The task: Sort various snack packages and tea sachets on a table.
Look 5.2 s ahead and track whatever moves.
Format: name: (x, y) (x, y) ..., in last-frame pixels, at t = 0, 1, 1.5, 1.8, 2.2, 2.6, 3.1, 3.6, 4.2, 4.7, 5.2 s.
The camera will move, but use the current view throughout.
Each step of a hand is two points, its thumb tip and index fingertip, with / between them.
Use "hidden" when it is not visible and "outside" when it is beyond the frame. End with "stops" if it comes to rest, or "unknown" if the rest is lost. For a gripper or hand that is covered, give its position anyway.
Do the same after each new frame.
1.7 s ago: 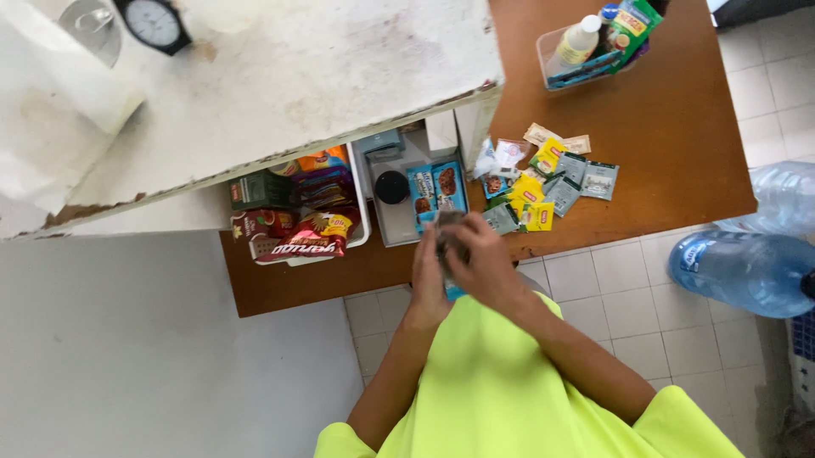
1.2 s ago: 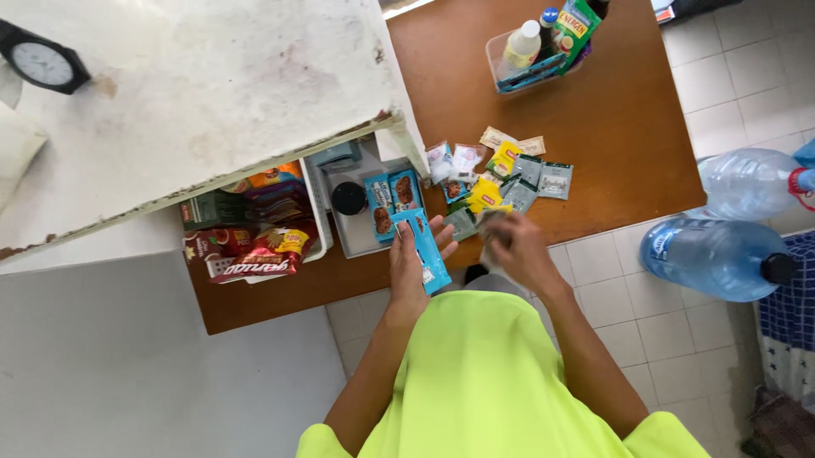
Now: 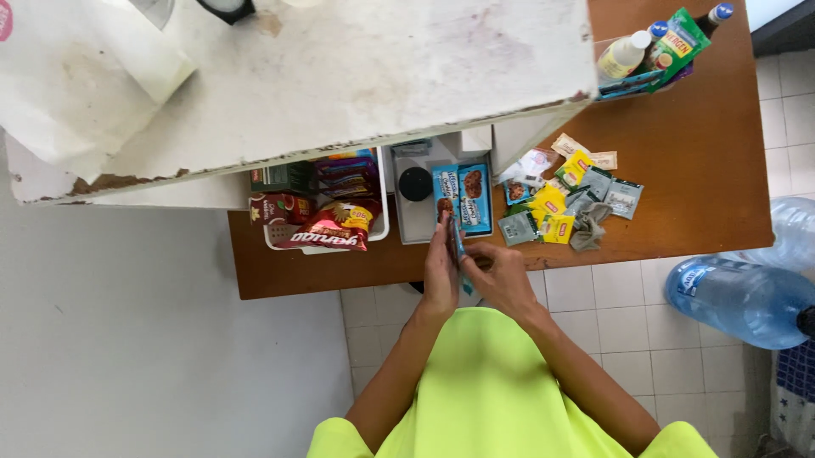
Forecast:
grey wiping cloth: (588, 228) (588, 228) (588, 228) (588, 228) (588, 228) (588, 228) (588, 228) (589, 216) (544, 237) (529, 236) (550, 213)
blue cookie snack pack: (453, 237) (447, 195) (444, 193) (453, 194) stops
blue cookie snack pack: (518, 192) (518, 192) (518, 192) (518, 192) (518, 192) (521, 195) (525, 199) (523, 217) (526, 209) (515, 251) (514, 242)
left hand: (437, 230)/(447, 212) (449, 217)/(441, 202) (445, 220)/(436, 204) (449, 229)/(445, 212) (496, 235)/(495, 218) (501, 238)/(499, 223) (522, 202)/(533, 207) (520, 206)/(527, 210) (522, 219)/(529, 216) (509, 227)/(522, 223) (500, 226)/(513, 224)
right hand: (462, 259)/(461, 246) (458, 201)/(467, 185) (454, 210)/(458, 191) (525, 208)/(530, 197) (509, 200)/(529, 189) (519, 189)/(528, 187) (553, 224)/(561, 217) (580, 236)/(597, 215) (555, 251)/(564, 232) (532, 246)/(537, 228) (555, 233)/(560, 207)

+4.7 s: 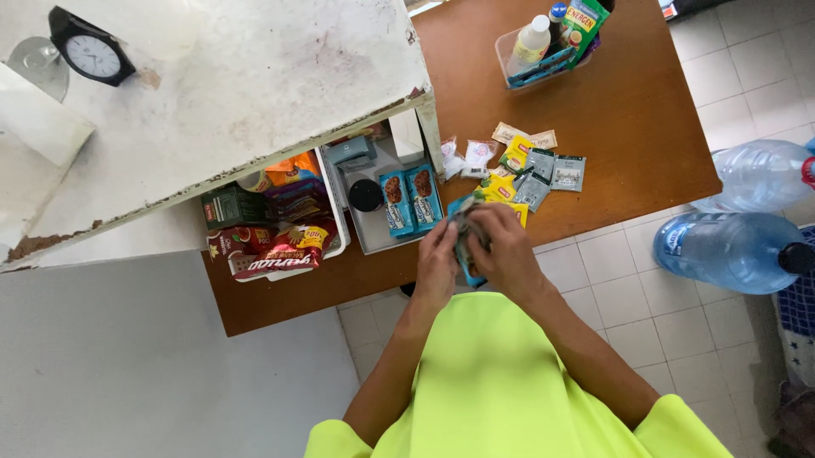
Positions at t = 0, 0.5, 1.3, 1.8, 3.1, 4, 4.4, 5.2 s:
grey wiping cloth: (467, 229) (481, 203) (460, 243) (476, 231) (478, 213) (544, 195) (550, 205) (550, 205)
blue cookie snack pack: (466, 244) (463, 237) (433, 230) (460, 250) (476, 255) (484, 232) (468, 233) (434, 199)
left hand: (451, 224)/(464, 217) (442, 223)/(454, 220) (410, 216)/(430, 207) (444, 226)/(463, 226) (459, 219)/(484, 214) (469, 207)/(483, 197) (459, 214)/(461, 200) (409, 235)/(391, 215)
right hand: (467, 238)/(467, 220) (484, 222)/(482, 198) (467, 262)/(457, 242) (469, 245)/(470, 222) (482, 227)/(479, 206) (538, 208)/(539, 194) (482, 248)/(481, 228) (442, 202)/(446, 196)

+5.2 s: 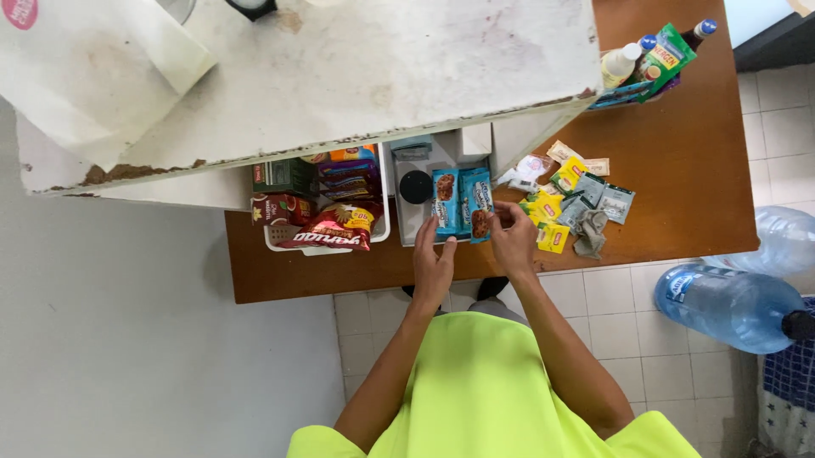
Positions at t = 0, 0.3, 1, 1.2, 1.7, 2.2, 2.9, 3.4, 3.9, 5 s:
grey-green tea sachet: (615, 204) (615, 204) (615, 204) (615, 204) (615, 204) (615, 204) (619, 194) (622, 195) (605, 209) (599, 241)
left hand: (451, 239)/(435, 215) (452, 240)/(437, 217) (457, 239)/(439, 215) (458, 239)/(438, 212) (461, 245)/(451, 215) (469, 242)/(464, 216) (563, 228)/(565, 216) (575, 221)/(573, 209) (579, 215)/(581, 217) (563, 265)/(584, 259)
right hand: (490, 212)/(494, 206) (487, 209)/(493, 205) (480, 217)/(487, 199) (479, 216)/(487, 196) (473, 221)/(475, 199) (501, 231)/(506, 212) (614, 214)/(620, 192) (620, 202)/(626, 180) (623, 210)/(621, 202) (649, 243)/(630, 220)

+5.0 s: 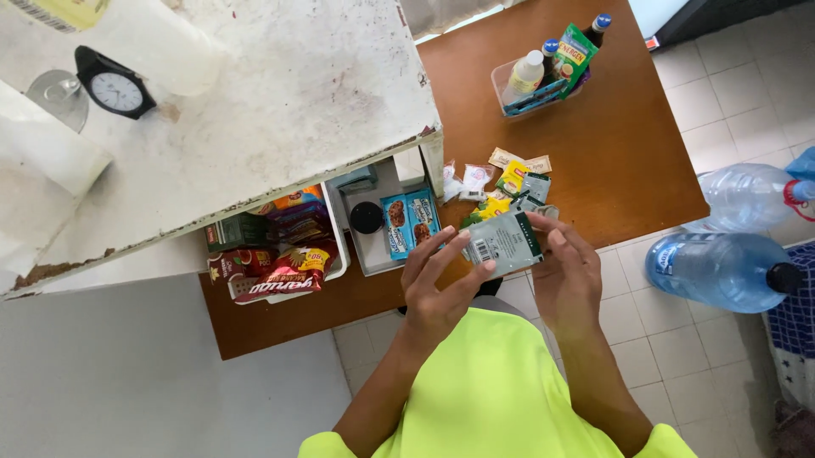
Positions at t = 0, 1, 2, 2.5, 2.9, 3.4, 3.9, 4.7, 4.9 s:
grey-green tea sachet: (502, 244) (580, 53) hidden hidden hidden hidden hidden hidden hidden
grey-green tea sachet: (535, 187) (535, 187) (527, 179) (529, 173) (533, 181) (497, 238) (528, 257) (570, 107) (558, 70)
left hand: (481, 271)/(491, 263) (510, 201)/(506, 192) (492, 211)/(491, 202) (488, 223)/(486, 213) (496, 219)/(489, 205) (465, 231)/(473, 235) (508, 300)/(510, 277) (521, 202)/(517, 191) (516, 201)/(514, 195)
right hand: (554, 236)/(535, 217) (601, 66)/(596, 54) (526, 186)/(535, 161) (531, 168)/(540, 161) (551, 171)/(557, 164) (517, 251)/(523, 238) (532, 248)/(547, 240) (607, 103)/(606, 92) (592, 57)/(587, 49)

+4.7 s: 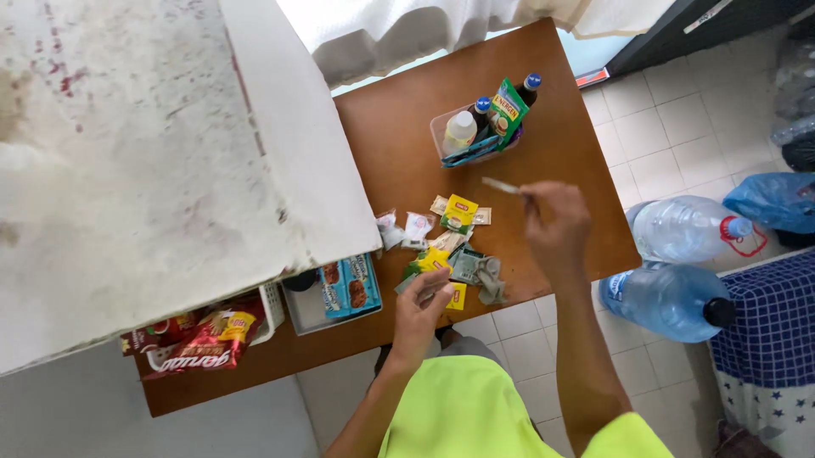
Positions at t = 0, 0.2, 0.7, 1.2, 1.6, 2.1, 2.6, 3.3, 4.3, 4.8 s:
grey wiping cloth: (490, 280) (490, 280) (490, 280) (490, 280) (488, 257) (495, 238) (495, 238) (495, 238) (497, 239) (373, 317)
grey-green tea sachet: (502, 186) (496, 138) (491, 125) (490, 124) (490, 124) (490, 124) (490, 124) (490, 124) (490, 124) hidden
grey-green tea sachet: (466, 265) (466, 265) (466, 265) (466, 265) (464, 249) (464, 248) (450, 270) (399, 340) (416, 299) (368, 328)
left hand: (450, 289)/(449, 273) (449, 282)/(449, 272) (442, 279)/(440, 270) (460, 296)/(443, 256) (453, 286)/(440, 250) (448, 275)/(432, 246) (425, 281)/(434, 278) (374, 346)/(428, 328) (404, 305)/(406, 295) (339, 337)/(351, 319)
right hand: (528, 198)/(526, 190) (521, 138)/(515, 131) (510, 132)/(499, 120) (478, 253)/(486, 217) (482, 268)/(483, 243) (460, 273)/(465, 243) (458, 293)/(444, 279) (399, 389)/(389, 385) (488, 253)/(489, 241) (362, 359)/(346, 343)

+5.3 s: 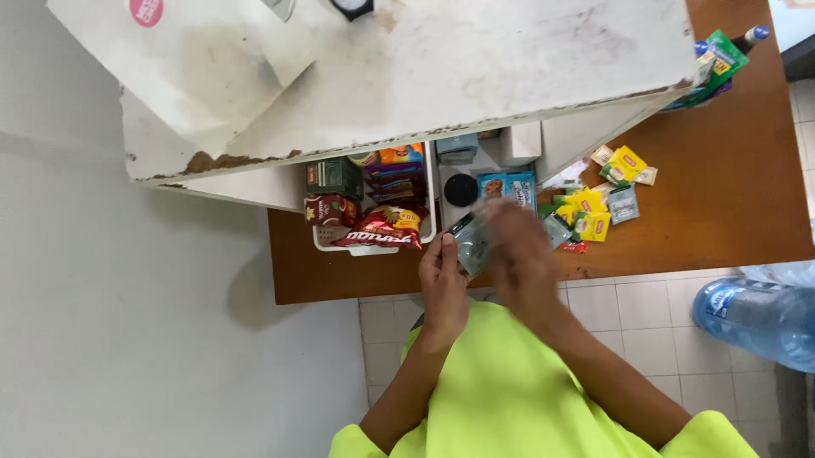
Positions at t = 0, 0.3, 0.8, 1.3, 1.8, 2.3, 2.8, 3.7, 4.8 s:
grey wiping cloth: (494, 223) (496, 238) (449, 256) (494, 245) (509, 241) (526, 238) (578, 225) (654, 216) (634, 220)
grey-green tea sachet: (471, 242) (433, 254) (447, 237) (489, 234) (510, 239) (514, 247) (512, 240) (562, 235) (532, 217)
left hand: (445, 239)/(464, 237) (411, 236)/(430, 232) (440, 228)/(475, 201) (461, 223)/(512, 192) (497, 231)/(537, 206) (502, 239)/(524, 225) (501, 237)/(509, 230) (547, 223)/(557, 225) (462, 248)/(460, 254)
right hand: (502, 246)/(489, 212) (501, 244)/(497, 221) (471, 283)/(449, 252) (506, 264)/(494, 230) (530, 248)/(518, 212) (526, 249)/(538, 216) (565, 227)/(572, 214) (639, 236)/(645, 212) (521, 211)/(522, 202)

